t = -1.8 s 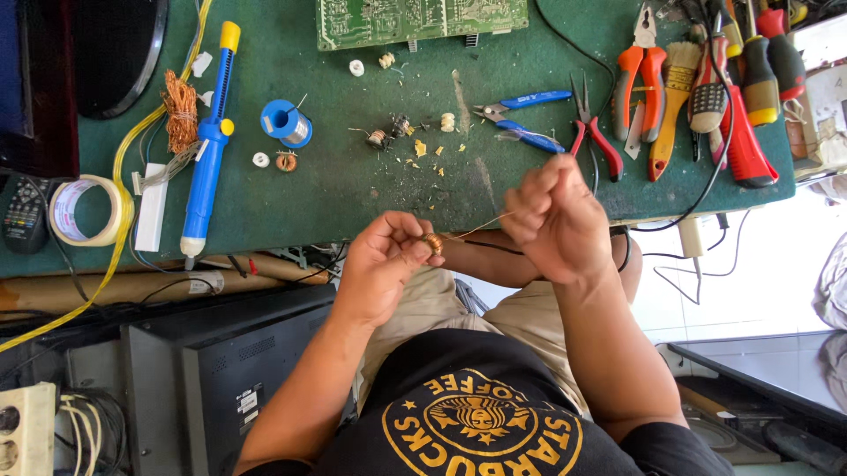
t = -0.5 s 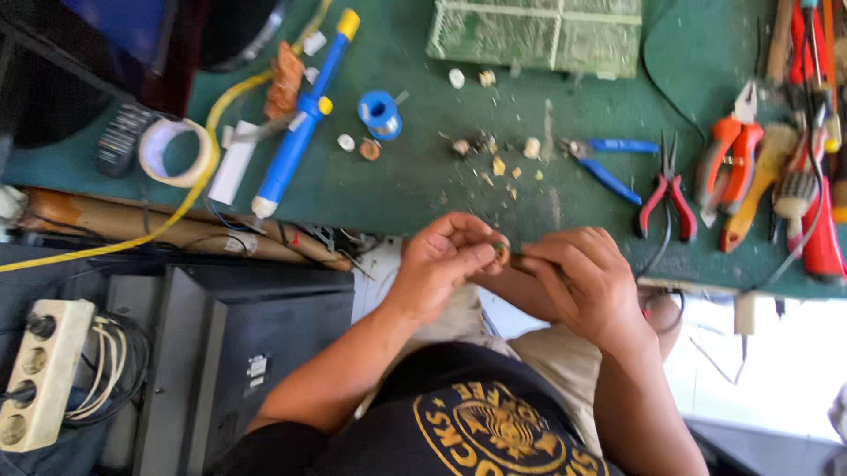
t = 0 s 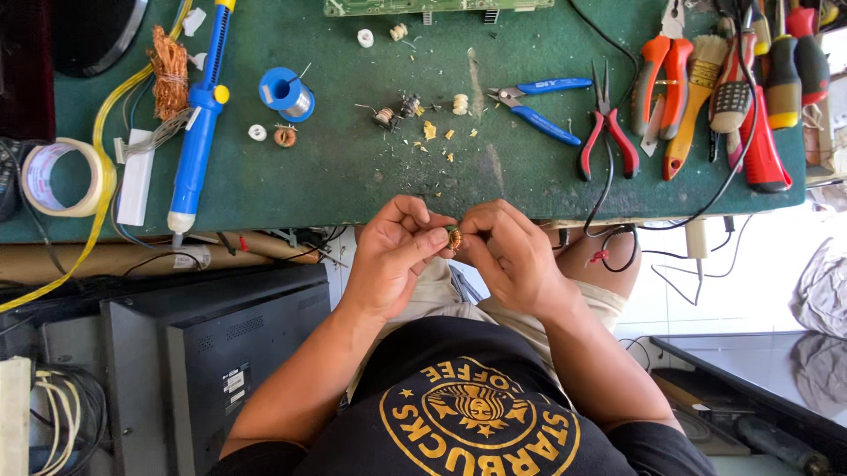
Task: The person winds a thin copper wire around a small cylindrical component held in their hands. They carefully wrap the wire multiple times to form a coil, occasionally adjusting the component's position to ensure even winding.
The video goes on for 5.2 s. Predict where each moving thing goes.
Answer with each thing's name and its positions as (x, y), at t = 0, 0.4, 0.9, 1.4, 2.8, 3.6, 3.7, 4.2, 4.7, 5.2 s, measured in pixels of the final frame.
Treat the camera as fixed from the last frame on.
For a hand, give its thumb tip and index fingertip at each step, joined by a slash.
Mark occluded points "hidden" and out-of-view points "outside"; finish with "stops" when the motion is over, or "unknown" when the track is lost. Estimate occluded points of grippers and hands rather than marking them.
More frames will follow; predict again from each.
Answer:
small green ring core with copper windings: (451, 238) (451, 228) (450, 224) (454, 223) (392, 211) (366, 255) (367, 251) (412, 211) (445, 234) (458, 241)
thin copper wire: (463, 234) (464, 222) (457, 171) (474, 201) (454, 233) (477, 205) (470, 208) (459, 189) (462, 234) (476, 243)
left hand: (442, 234)/(425, 219) (445, 227)/(422, 216) (443, 229)/(416, 228) (445, 228)/(420, 225) (387, 213)/(374, 204) (368, 260)/(359, 236) (362, 255)/(358, 228) (399, 216)/(390, 199) (435, 234)/(428, 218) (452, 242)/(426, 233)
right hand: (461, 235)/(471, 244) (468, 228)/(475, 216) (461, 263)/(471, 244) (454, 260)/(462, 248) (557, 213)/(523, 244) (589, 140)/(583, 138) (595, 143)/(589, 138) (598, 214)/(591, 238) (464, 237)/(461, 238) (477, 238)/(467, 242)

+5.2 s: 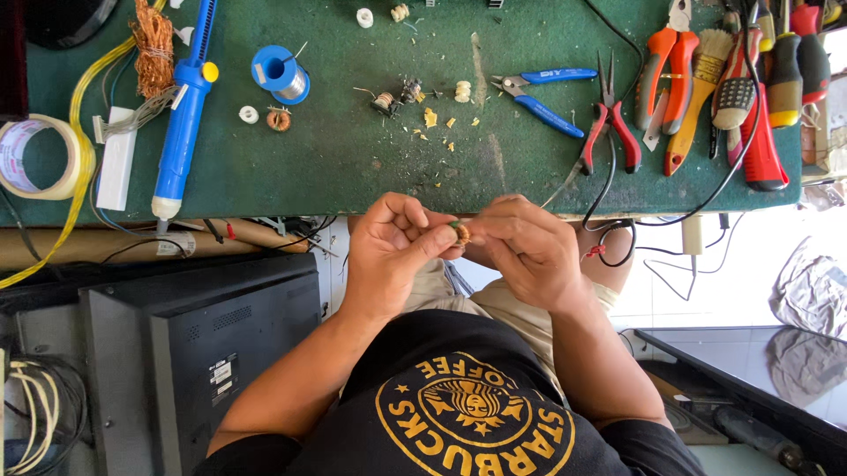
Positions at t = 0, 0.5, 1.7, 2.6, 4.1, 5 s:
small green ring core with copper windings: (458, 233) (448, 234) (439, 208) (412, 217) (430, 237) (453, 245)
thin copper wire: (476, 235) (469, 226) (448, 153) (502, 189) hidden (541, 166)
left hand: (451, 234)/(425, 225) (441, 232)/(413, 219) (434, 212)/(410, 212) (406, 217)/(409, 200) (421, 237)/(415, 217) (444, 240)/(426, 225)
right hand: (478, 230)/(467, 235) (478, 229)/(489, 209) (447, 261)/(459, 249) (611, 142)/(591, 132) (463, 268)/(473, 243) (472, 246)/(472, 244)

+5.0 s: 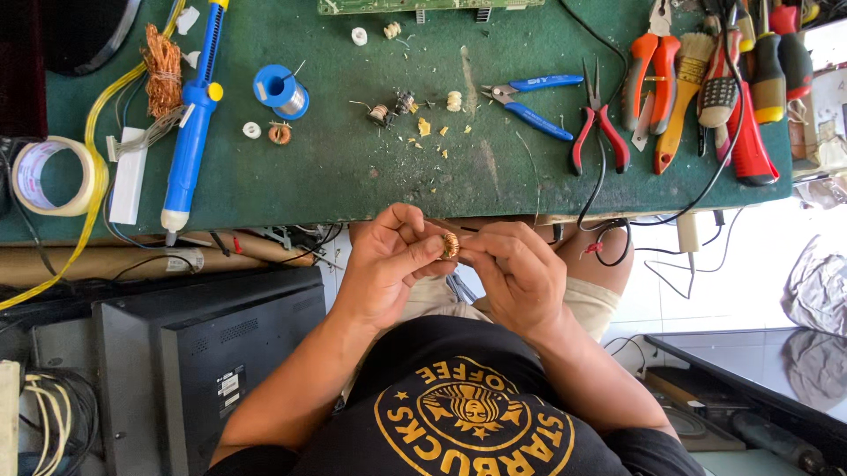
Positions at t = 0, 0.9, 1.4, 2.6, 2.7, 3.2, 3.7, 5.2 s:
small green ring core with copper windings: (449, 246) (456, 248) (440, 245) (361, 239) (360, 268) (378, 199) (433, 233) (447, 229)
thin copper wire: (529, 165) (547, 181) (463, 240) (474, 231) (479, 217) (436, 168) (448, 221) (475, 195)
left hand: (439, 241)/(422, 228) (444, 243)/(428, 226) (429, 243)/(414, 220) (360, 236)/(345, 206) (364, 264)/(360, 225) (369, 202)/(351, 184) (422, 230)/(404, 205) (437, 234)/(402, 227)
right hand: (465, 245)/(465, 243) (471, 252)/(477, 245) (479, 236)/(483, 213) (630, 180)/(614, 180) (617, 157)/(606, 147) (670, 162)/(689, 135) (464, 227)/(455, 227) (466, 308)/(474, 281)

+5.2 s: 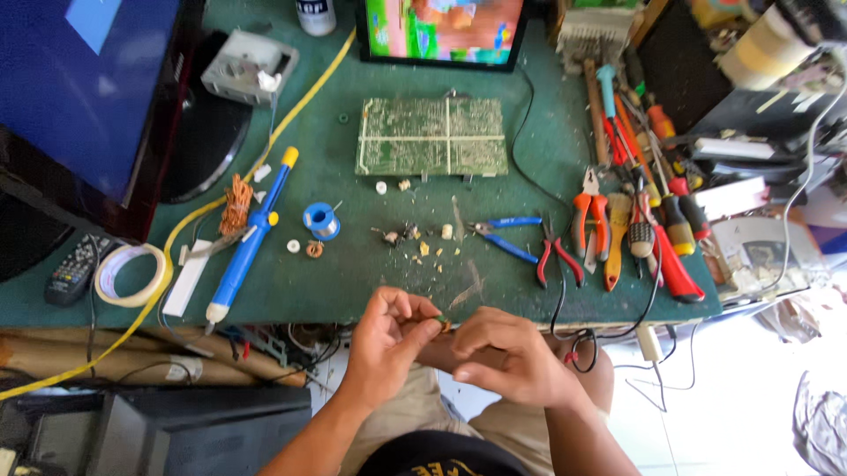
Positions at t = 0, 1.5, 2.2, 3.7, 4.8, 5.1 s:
small green ring core with copper windings: (442, 323) (401, 316) (428, 330) (428, 327) (437, 320) (425, 321)
thin copper wire: (463, 294) (465, 297) (442, 325) (446, 327) (462, 300) (437, 305)
left hand: (434, 327)/(406, 320) (391, 312)/(377, 296) (419, 326)/(402, 312) (420, 324)/(398, 310) (428, 325)/(409, 320) (417, 317)/(393, 306)
right hand: (456, 378)/(463, 360) (543, 267)/(532, 261) (449, 341)/(444, 333) (463, 334)/(463, 326) (441, 377)/(448, 355) (455, 395)/(444, 387)

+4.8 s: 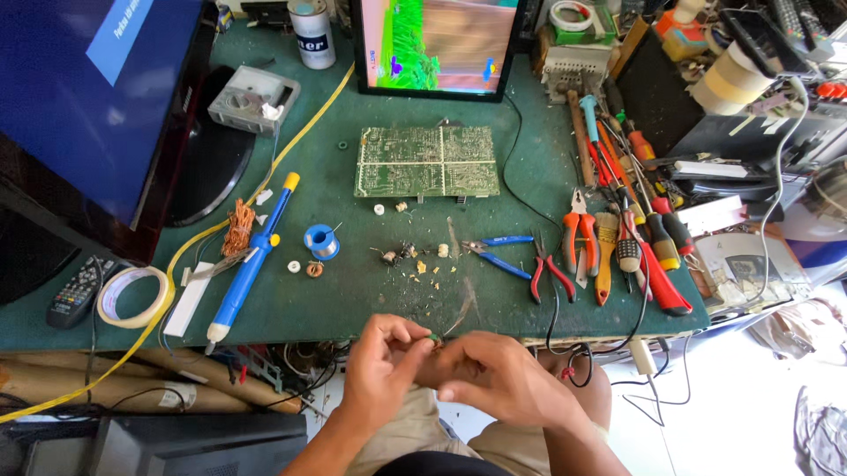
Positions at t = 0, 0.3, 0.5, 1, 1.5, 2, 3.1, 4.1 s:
small green ring core with copper windings: (434, 340) (423, 341) (414, 327) (398, 333) (395, 338) (413, 333) (432, 355) (433, 358)
thin copper wire: (458, 319) (434, 324) (439, 348) (467, 347) (469, 317) (448, 323) (443, 341) (444, 353)
left hand: (426, 345)/(407, 340) (415, 338)/(392, 327) (406, 327)/(390, 326) (391, 332)/(382, 319) (390, 340)/(382, 321) (403, 330)/(385, 321) (423, 349)/(408, 338) (426, 353)/(406, 345)
right hand: (440, 394)/(446, 373) (454, 410)/(443, 404) (455, 413)/(444, 416) (585, 348)/(582, 345) (560, 289)/(555, 276) (475, 356)/(483, 336) (446, 346)/(444, 329) (444, 348)/(464, 348)

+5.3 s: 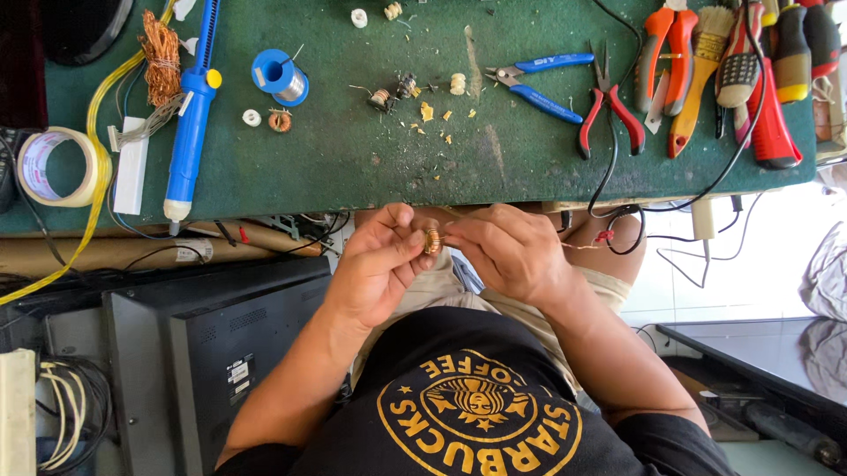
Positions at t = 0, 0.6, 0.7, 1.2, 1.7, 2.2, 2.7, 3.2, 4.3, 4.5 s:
small green ring core with copper windings: (431, 239) (443, 241) (445, 242) (442, 241) (445, 241) (447, 238) (419, 218) (358, 200) (367, 188) (351, 194)
thin copper wire: (453, 218) (460, 234) (461, 234) (460, 233) (461, 243) (464, 241) (448, 184) (411, 233) (413, 204) (449, 222)
left hand: (422, 238)/(404, 223) (434, 235)/(413, 222) (434, 236)/(411, 221) (432, 234)/(406, 220) (439, 234)/(410, 221) (440, 236)/(409, 220) (417, 224)/(386, 239) (344, 199)/(314, 206) (358, 188)/(339, 199) (342, 194)/(322, 185)
right hand: (452, 237)/(449, 233) (458, 243)/(456, 241) (455, 243)/(453, 239) (455, 246)/(455, 246) (457, 243)/(459, 229) (464, 239)/(461, 228) (439, 285)/(426, 281) (459, 319)/(457, 315) (409, 309)/(402, 291) (548, 237)/(537, 233)

